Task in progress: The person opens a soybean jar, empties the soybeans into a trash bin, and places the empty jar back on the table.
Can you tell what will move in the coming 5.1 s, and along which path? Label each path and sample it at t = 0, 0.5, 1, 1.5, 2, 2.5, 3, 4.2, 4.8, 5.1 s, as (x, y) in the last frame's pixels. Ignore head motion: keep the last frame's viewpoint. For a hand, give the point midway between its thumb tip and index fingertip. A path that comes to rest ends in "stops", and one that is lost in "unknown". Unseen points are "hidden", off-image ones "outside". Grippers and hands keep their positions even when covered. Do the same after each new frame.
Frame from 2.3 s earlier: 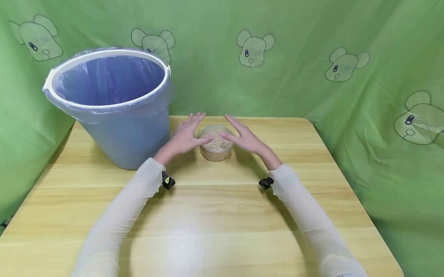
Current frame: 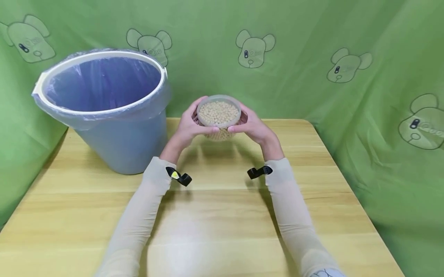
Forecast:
clear plastic soybean jar: (219, 119) (220, 113) (219, 115) (219, 114) (218, 114) (217, 111) (217, 108) (212, 106) (228, 99) (244, 93)
round translucent plastic lid: (219, 111) (220, 106) (219, 109) (219, 108) (218, 107) (217, 105) (217, 101) (210, 96) (201, 91) (202, 91)
left hand: (222, 113) (222, 107) (225, 109) (226, 109) (226, 108) (225, 105) (220, 101) (216, 97) (207, 94) (208, 95)
right hand: (237, 115) (234, 112) (232, 115) (232, 115) (232, 115) (230, 112) (230, 108) (226, 108) (238, 101) (255, 95)

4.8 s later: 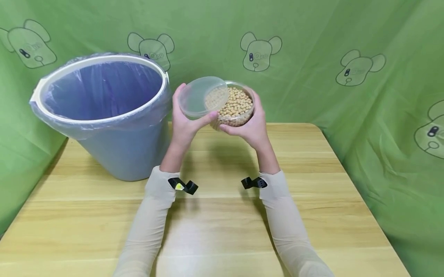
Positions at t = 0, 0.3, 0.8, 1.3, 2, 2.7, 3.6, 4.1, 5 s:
clear plastic soybean jar: (232, 105) (249, 99) (264, 95) (263, 96) (259, 96) (255, 97) (253, 98) (256, 97) (249, 98)
round translucent plastic lid: (203, 96) (205, 97) (213, 108) (214, 128) (210, 144) (210, 151) stops
left hand: (210, 99) (212, 100) (222, 109) (224, 128) (220, 142) (216, 149) (216, 150) (226, 123) (169, 95)
right hand: (243, 107) (261, 100) (276, 96) (275, 96) (272, 97) (269, 97) (268, 98) (270, 97) (263, 98)

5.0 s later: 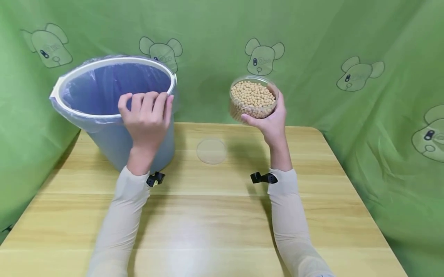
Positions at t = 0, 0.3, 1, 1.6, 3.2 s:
clear plastic soybean jar: (253, 99) (243, 88) (209, 62) (192, 60) (175, 49)
right hand: (266, 99) (256, 89) (225, 61) (209, 59) (193, 47)

